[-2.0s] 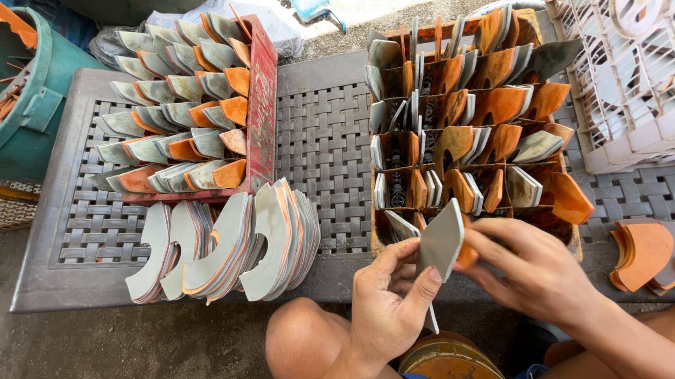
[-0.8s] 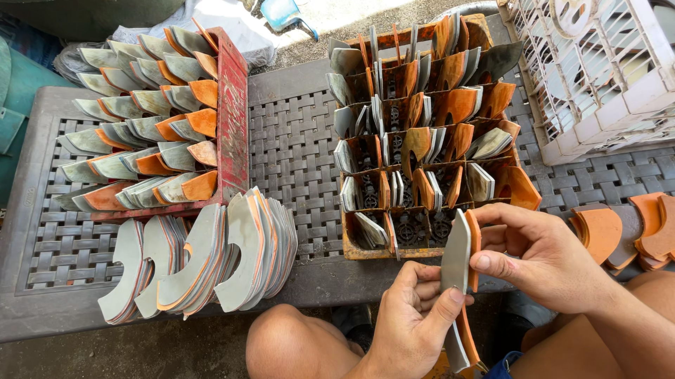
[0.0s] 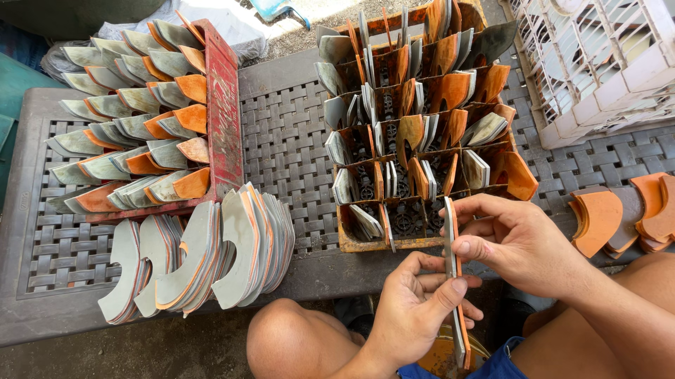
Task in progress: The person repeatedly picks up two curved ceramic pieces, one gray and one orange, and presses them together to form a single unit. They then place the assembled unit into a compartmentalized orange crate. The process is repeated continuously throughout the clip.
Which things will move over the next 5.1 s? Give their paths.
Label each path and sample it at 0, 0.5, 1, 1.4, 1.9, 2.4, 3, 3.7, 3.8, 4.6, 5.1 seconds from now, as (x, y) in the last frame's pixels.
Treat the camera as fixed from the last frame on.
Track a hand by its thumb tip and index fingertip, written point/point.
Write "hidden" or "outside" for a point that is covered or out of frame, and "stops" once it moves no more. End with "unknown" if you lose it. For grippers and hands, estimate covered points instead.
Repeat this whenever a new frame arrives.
gray curved piece: (454, 276) (449, 284) (459, 276) (453, 278) (458, 274) (466, 272) (469, 279) (463, 278) (461, 277) (451, 272) (449, 271)
orange curved piece: (461, 276) (455, 284) (464, 276) (458, 278) (466, 272) (471, 272) (476, 275) (470, 276) (467, 275) (455, 272) (453, 271)
left hand: (458, 279)/(453, 268) (458, 278)/(462, 266) (465, 296)/(464, 256) (466, 298)/(477, 284) (469, 297)/(476, 275) (476, 304)/(476, 270) (477, 307)/(480, 274) (469, 301)/(479, 277) (469, 297)/(477, 277) (448, 279)/(463, 266) (445, 275)/(461, 262)
right hand: (462, 244)/(450, 221) (458, 287)/(439, 203) (460, 272)/(448, 189) (458, 280)/(440, 192) (465, 249)/(445, 215) (471, 237)/(457, 211) (472, 279)/(449, 199) (462, 267)/(443, 194) (458, 268)/(439, 197) (442, 241)/(425, 207) (439, 243)/(423, 206)

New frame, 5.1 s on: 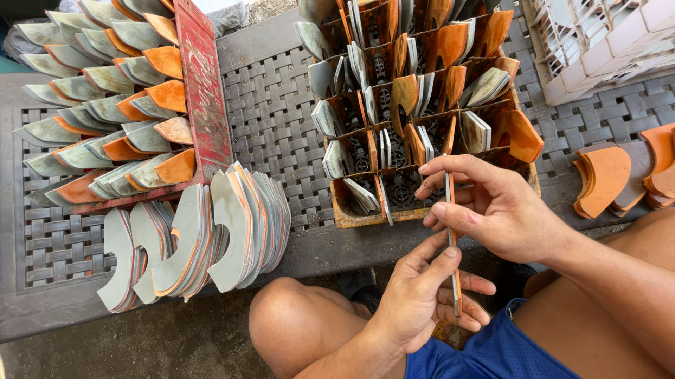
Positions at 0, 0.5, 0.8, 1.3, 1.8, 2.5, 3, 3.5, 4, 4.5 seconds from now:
gray curved piece: (451, 240) (463, 241) (460, 240) (476, 251) (496, 260) (477, 276) (335, 264) (343, 248) (352, 239) (444, 253)
orange curved piece: (456, 240) (467, 241) (467, 237) (481, 251) (509, 261) (490, 275) (343, 256) (351, 239) (359, 235) (452, 252)
mottled gray curved piece: (386, 202) (386, 202) (386, 202) (386, 202) (386, 202) (386, 202) (386, 202) (397, 193) (501, 178) (468, 248)
left hand: (448, 244)/(464, 229) (463, 259)/(481, 249) (457, 256)/(467, 238) (473, 267)/(477, 240) (492, 278)/(497, 295) (484, 293)/(475, 259) (357, 268)/(366, 233) (367, 251)/(363, 218) (371, 254)/(373, 217) (453, 262)/(452, 235)
right hand: (440, 211)/(423, 172) (459, 239)/(442, 167) (481, 270)/(451, 150) (464, 207)/(465, 220) (525, 133)/(506, 210) (500, 203)/(449, 233) (400, 236)/(386, 191) (418, 221)/(401, 173) (533, 200)/(536, 148) (476, 228)/(452, 187)

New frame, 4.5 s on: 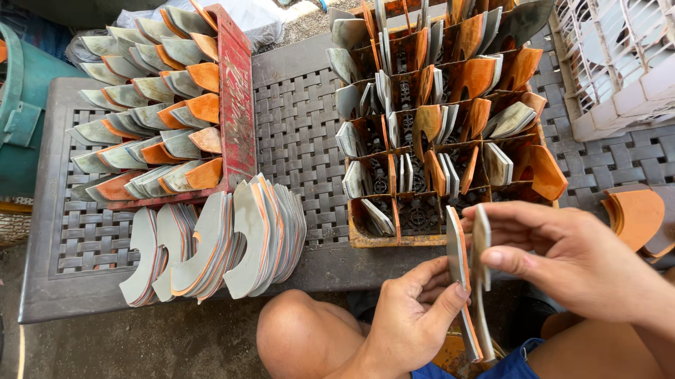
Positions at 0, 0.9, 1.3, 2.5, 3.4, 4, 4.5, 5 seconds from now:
gray curved piece: (457, 279) (462, 283) (459, 287) (474, 297) (468, 270) (476, 261) (497, 270) (522, 277)
orange curved piece: (464, 279) (468, 283) (463, 287) (478, 297) (472, 270) (482, 261) (508, 273) (537, 278)
mottled gray curved piece: (481, 276) (475, 281) (467, 287) (482, 297) (477, 271) (487, 261) (513, 274) (542, 278)
left hand: (465, 289)/(466, 262) (468, 291)/(467, 267) (466, 288)/(474, 280) (479, 304)/(482, 288) (481, 304)/(479, 261) (489, 297)/(490, 276) (501, 310)/(496, 282) (535, 328)/(535, 311)
right hand: (490, 257)/(468, 214) (480, 255)/(457, 221) (474, 295)/(459, 178) (479, 291)/(453, 214) (468, 255)/(458, 201) (479, 242)/(467, 191) (548, 208)/(495, 228) (570, 148)/(531, 228)

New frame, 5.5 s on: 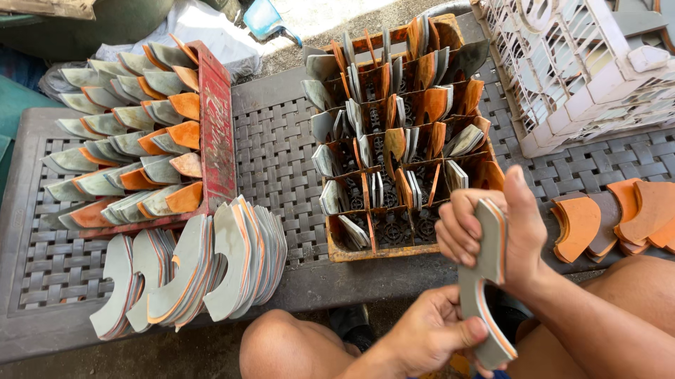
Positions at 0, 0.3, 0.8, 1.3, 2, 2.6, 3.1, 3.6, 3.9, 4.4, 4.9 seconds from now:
gray curved piece: (477, 276) (458, 278) (600, 113) hidden hidden hidden hidden hidden hidden hidden hidden
orange curved piece: (491, 278) (468, 283) (584, 118) hidden hidden hidden hidden hidden hidden hidden hidden
mottled gray curved piece: (496, 278) (473, 283) hidden hidden hidden hidden hidden hidden hidden hidden hidden
gray curved piece: hidden hidden hidden hidden (351, 237) (340, 245) (339, 246) (345, 246) (344, 250) (412, 306) (411, 305)
orange curved piece: (371, 234) (371, 234) (371, 234) (371, 234) (371, 234) (373, 244) (366, 244) (366, 243) (368, 245) (429, 290) (429, 304)
left hand: (481, 323)/(481, 324) (425, 315)/(443, 341) (470, 315)/(470, 321) (482, 346)/(475, 342) (355, 265)/(336, 229) (347, 262)/(334, 232) (340, 260)/(333, 227) (358, 267)/(339, 227) (363, 261)/(346, 230) (432, 322)/(398, 269) (430, 314)/(401, 267)
right hand: (525, 159)/(484, 235) (464, 294)/(444, 276) (620, 112)/(593, 110) (561, 166)/(567, 166) (389, 276)/(377, 226) (372, 267)/(362, 237) (375, 264)/(358, 236) (383, 263)/(369, 241) (391, 279)/(386, 264) (430, 299)/(416, 248) (432, 292)/(414, 256)

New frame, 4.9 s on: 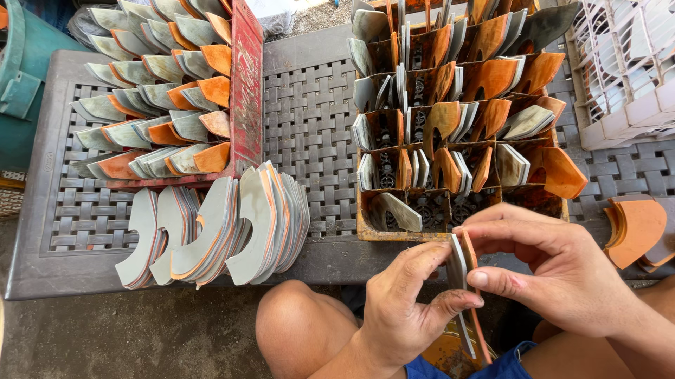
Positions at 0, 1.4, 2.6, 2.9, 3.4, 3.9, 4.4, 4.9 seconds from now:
gray curved piece: (460, 293) (488, 268) (460, 270) (474, 260) (479, 258) (479, 254) (487, 270) (484, 274)
orange curved piece: (475, 293) (496, 268) (467, 270) (482, 261) (489, 259) (488, 255) (492, 269) (491, 275)
left hand: (482, 305)/(451, 251) (492, 299)/(506, 279) (471, 282)/(492, 281) (475, 281)/(488, 267) (476, 293)/(478, 265) (477, 288)/(480, 263) (488, 295)/(493, 281) (487, 306)/(489, 289)
right hand: (481, 280)/(461, 239) (487, 269)/(487, 174) (461, 264)/(463, 186) (476, 246)/(479, 168) (491, 242)/(469, 206) (490, 238)/(475, 208) (483, 268)/(454, 200) (485, 277)/(474, 213)

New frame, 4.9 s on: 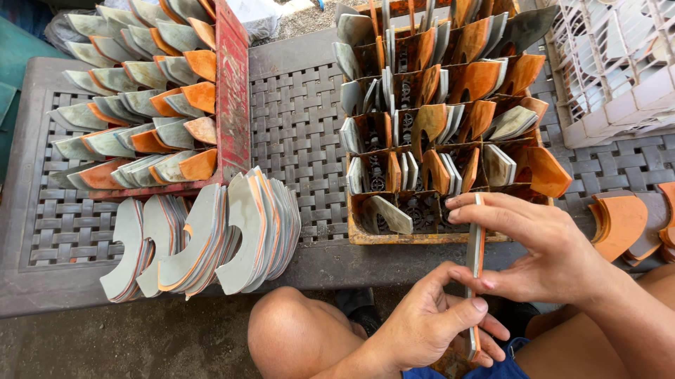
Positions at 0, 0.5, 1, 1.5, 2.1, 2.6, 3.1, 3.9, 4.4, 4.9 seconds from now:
gray curved piece: (472, 274) (355, 248) (273, 235) (419, 252) (456, 267) (460, 274) (458, 282) (462, 272) (461, 280) (484, 291)
orange curved piece: (480, 274) (362, 241) (281, 229) (424, 252) (462, 267) (464, 274) (462, 282) (466, 272) (465, 280) (488, 291)
mottled gray curved piece: (388, 215) (388, 215) (390, 222) (484, 242) (473, 270) (470, 274) (466, 282) (470, 272) (469, 280) (493, 291)
left hand: (477, 304)/(478, 288) (377, 266)/(388, 239) (311, 248)/(320, 217) (434, 272)/(429, 246) (468, 285)/(469, 259) (472, 292)/(473, 268) (464, 292)/(469, 278) (467, 289)/(472, 271) (470, 296)/(479, 284) (496, 311)/(498, 286)
right hand: (473, 276)/(460, 214) (446, 224)/(451, 216) (393, 235)/(402, 230) (489, 236)/(495, 203) (458, 261)/(461, 206) (452, 261)/(459, 202) (462, 275)/(446, 194) (465, 279)/(434, 201) (460, 296)/(443, 189) (505, 189)/(482, 251)

